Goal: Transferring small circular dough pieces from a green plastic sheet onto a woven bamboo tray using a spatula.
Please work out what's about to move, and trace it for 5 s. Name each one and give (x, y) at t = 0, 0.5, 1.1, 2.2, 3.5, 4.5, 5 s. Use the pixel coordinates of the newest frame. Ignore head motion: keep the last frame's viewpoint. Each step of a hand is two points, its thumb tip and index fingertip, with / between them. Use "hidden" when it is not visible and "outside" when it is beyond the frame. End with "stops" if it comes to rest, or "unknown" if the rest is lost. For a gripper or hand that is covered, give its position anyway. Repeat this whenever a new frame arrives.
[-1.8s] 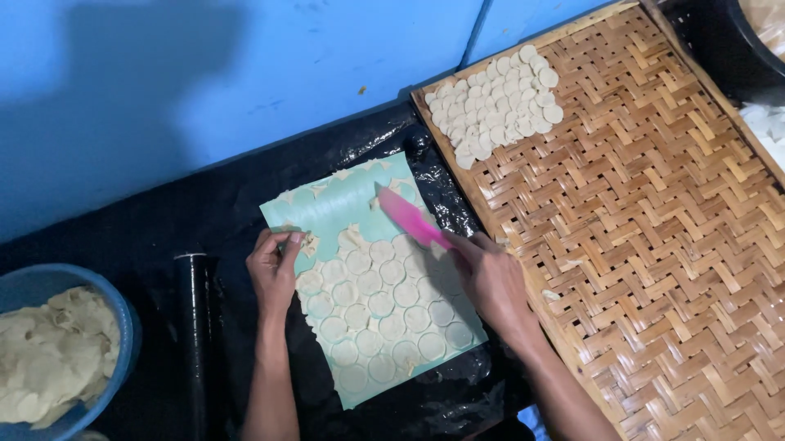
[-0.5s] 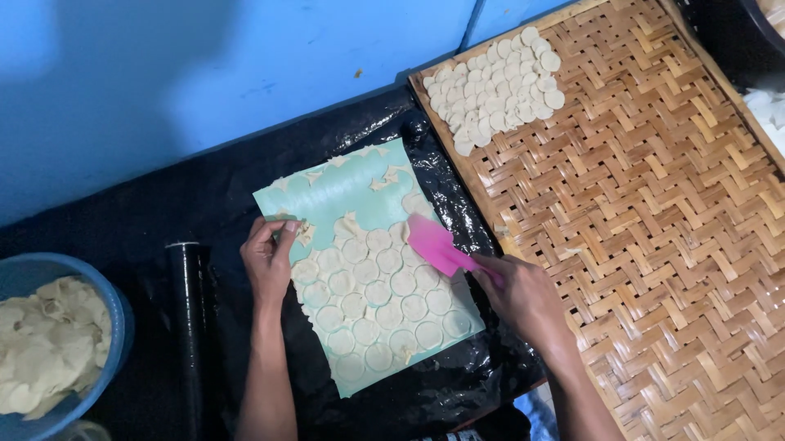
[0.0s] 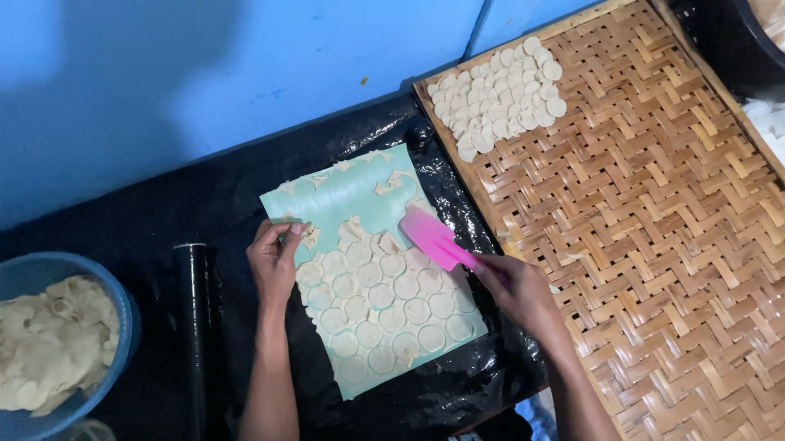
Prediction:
pink spatula: (449, 251) (368, 229) (362, 221) (380, 173) (546, 85) (562, 67) (485, 241)
small round dough piece: (401, 235) hidden hidden (371, 213) hidden hidden hidden
left hand: (298, 226)/(302, 226) (297, 226)/(302, 225) (298, 226)/(301, 226) (310, 231)/(306, 219) (306, 237)/(303, 237) (302, 226)/(305, 217) (281, 223)/(277, 203)
right hand: (475, 268)/(480, 259) (400, 261)/(404, 248) (389, 246)/(398, 244) (367, 215)/(371, 215) (551, 128)/(559, 119) (557, 101)/(579, 90) (509, 264)/(507, 241)

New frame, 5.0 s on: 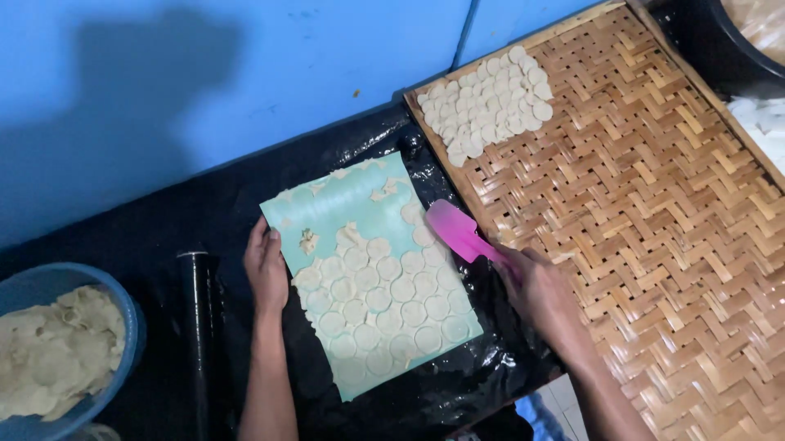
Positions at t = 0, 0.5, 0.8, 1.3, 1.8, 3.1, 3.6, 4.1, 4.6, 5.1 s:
pink spatula: (472, 243) (481, 259) (477, 258) (456, 267) (537, 187) (439, 232) (433, 247) (433, 247) (436, 232) (440, 255)
green plastic sheet: (372, 274) (372, 274) (372, 274) (372, 274) (372, 274) (372, 274) (372, 274) (378, 269) (367, 260) (365, 257)
small round dough piece: (423, 235) (423, 235) (423, 235) (415, 245) (515, 144) (544, 102) stops
left hand: (275, 232)/(272, 213) (276, 235)/(274, 215) (275, 235)/(274, 216) (276, 237)/(276, 216) (278, 236)/(276, 216) (275, 233)/(286, 219) (278, 231)/(288, 218) (278, 228)/(285, 210) (272, 217)/(287, 212) (271, 221)/(284, 206)
right hand: (498, 264)/(496, 242) (505, 281)/(505, 262) (503, 281)/(500, 260) (484, 285)/(484, 269) (559, 216)/(562, 201) (474, 253)/(474, 235) outside unknown

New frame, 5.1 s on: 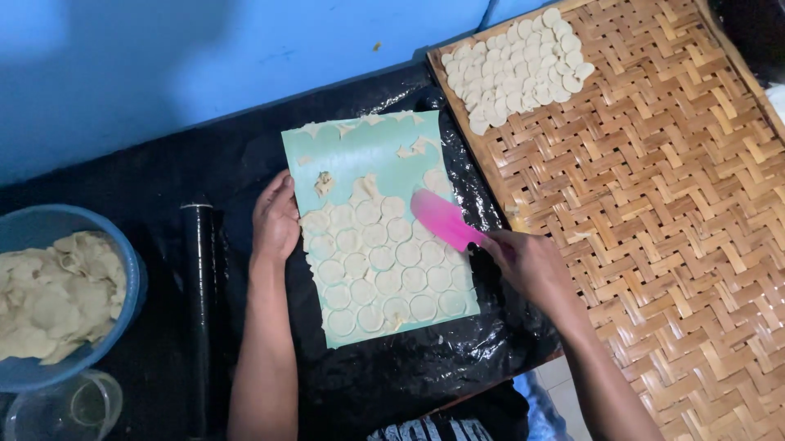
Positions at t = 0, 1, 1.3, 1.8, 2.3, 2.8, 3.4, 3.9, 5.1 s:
pink spatula: (457, 230) (458, 221) (451, 217) (453, 211) (452, 213) (447, 226) (451, 223) (463, 210) (610, 135)
small round dough piece: (392, 208) (417, 187) (408, 184) (410, 181) (415, 177) (415, 176) (415, 176) (414, 176) (590, 92)
right hand: (485, 241)/(489, 234) (483, 240)/(480, 256) (467, 234)/(473, 232) (478, 235)/(480, 219) (476, 239)/(474, 224) (472, 240)/(475, 229) (477, 238)/(479, 226) (480, 226)/(486, 220) (618, 151)/(624, 152)

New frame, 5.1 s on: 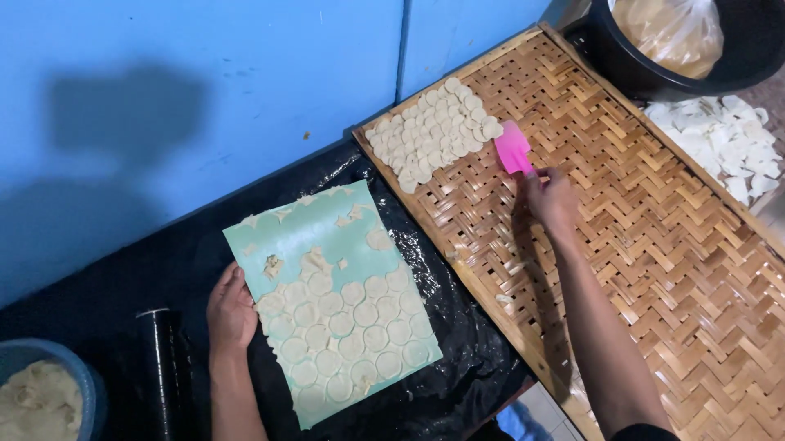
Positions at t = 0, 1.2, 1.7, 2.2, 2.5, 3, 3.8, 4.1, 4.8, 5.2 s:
pink spatula: (521, 162) (444, 270) (439, 282) (431, 269) (431, 270) (425, 271) (507, 185) (520, 137) (489, 95) (494, 93)
green plastic sheet: (334, 298) (325, 283) (322, 281) (325, 281) (324, 281) (324, 282) (325, 284) (326, 282) (332, 283) (340, 289)
small round dough piece: (396, 281) (396, 281) (396, 281) (396, 281) (379, 260) (380, 257) (482, 153) (498, 105) (465, 65) (464, 76)
left hand: (238, 270)/(251, 255) (245, 269)/(260, 263) (239, 270)/(255, 258) (239, 271)/(257, 260) (238, 271)/(256, 260) (238, 267)/(252, 256) (239, 268)/(246, 259) (240, 268)/(247, 258) (246, 268)/(255, 259) (263, 277)/(270, 266)
right hand: (531, 175)/(538, 174) (467, 292)/(472, 279) (459, 300)/(465, 287) (452, 286)/(455, 271) (456, 284)/(458, 270) (449, 283)/(451, 273) (521, 206)/(523, 203) (533, 154)/(536, 151) (496, 106)/(503, 101) (504, 111)/(508, 99)

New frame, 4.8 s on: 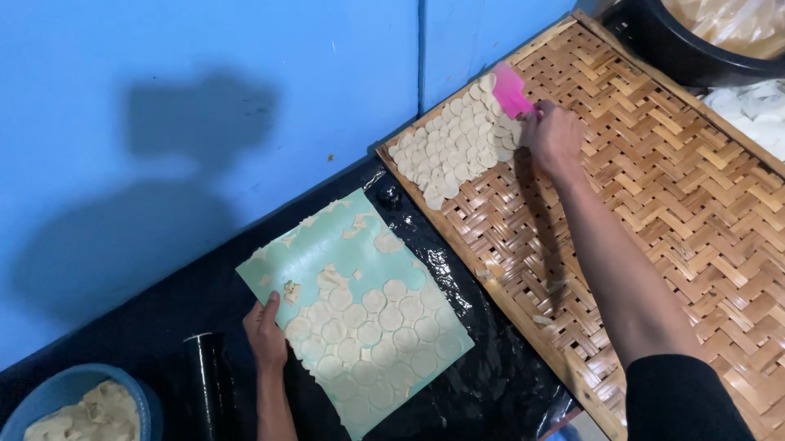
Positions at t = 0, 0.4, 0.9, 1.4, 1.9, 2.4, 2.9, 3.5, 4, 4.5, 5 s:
pink spatula: (519, 105) (524, 105) (513, 200) (465, 254) (466, 252) (461, 252) (484, 264) (486, 272) (470, 260) (381, 290) (364, 300)
green plastic sheet: (356, 311) (364, 317) (368, 293) (387, 283) (392, 284) (397, 287) (396, 285) (395, 284) (400, 283) (398, 285) (392, 288)
small round dough piece: (388, 243) (388, 243) (388, 243) (388, 243) (388, 243) (416, 224) (419, 234) (419, 234) (424, 236) (333, 267) (319, 276)
left hand: (274, 295)/(283, 285) (290, 304)/(297, 292) (294, 307)/(308, 288) (319, 291)/(331, 282) (325, 292)/(338, 281) (329, 293)/(342, 286) (327, 292)/(340, 286) (324, 292)/(336, 288) (330, 294)/(341, 291) (322, 295)/(332, 280) (323, 290)/(330, 279)
right hand: (528, 117)/(535, 111) (535, 124)/(540, 110) (541, 231)/(543, 215) (488, 285)/(488, 264) (491, 280)/(490, 257) (487, 275)/(483, 258) (504, 289)/(505, 272) (508, 297)/(509, 281) (499, 279)/(496, 264) (415, 312)/(409, 298) (390, 319)/(391, 307)

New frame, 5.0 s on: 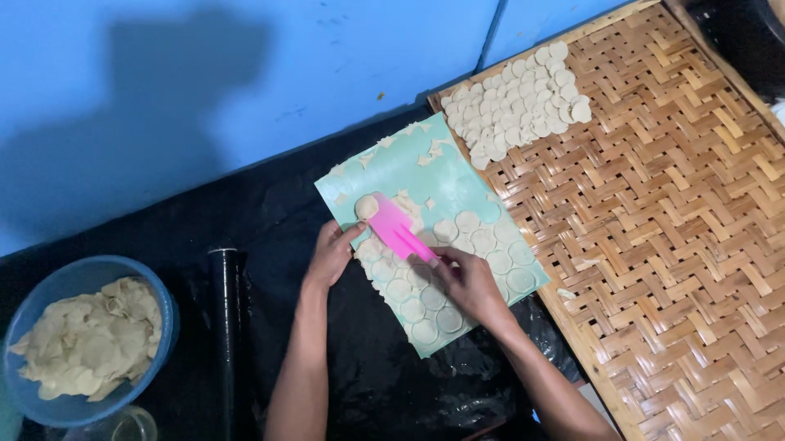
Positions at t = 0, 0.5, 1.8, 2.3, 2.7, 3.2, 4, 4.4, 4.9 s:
pink spatula: (406, 239) (410, 235) (597, 132) (603, 83) (614, 79) (520, 210) (521, 245) (504, 240) (414, 240)
small round dough piece: (367, 207) (373, 201) (585, 88) (582, 50) (575, 55) stops
small round dough piece: (467, 222) (467, 222) (467, 222) (467, 222) (467, 222) (467, 222) (466, 222) (456, 214) (368, 212)
left hand: (363, 225)/(370, 216) (365, 220)/(373, 213) (373, 224)/(336, 200) (368, 221)/(340, 200) (355, 219)/(341, 194) (340, 225)/(330, 197) (338, 225)/(328, 197) (339, 223)/(327, 196) (371, 229)/(367, 222)
right hand: (430, 261)/(431, 251) (433, 258)/(435, 249) (607, 158)/(613, 148) (611, 98)/(617, 92) (630, 101)/(626, 81) (549, 229)/(549, 212) (547, 262)/(546, 247) (536, 260)/(533, 249) (444, 262)/(438, 249)

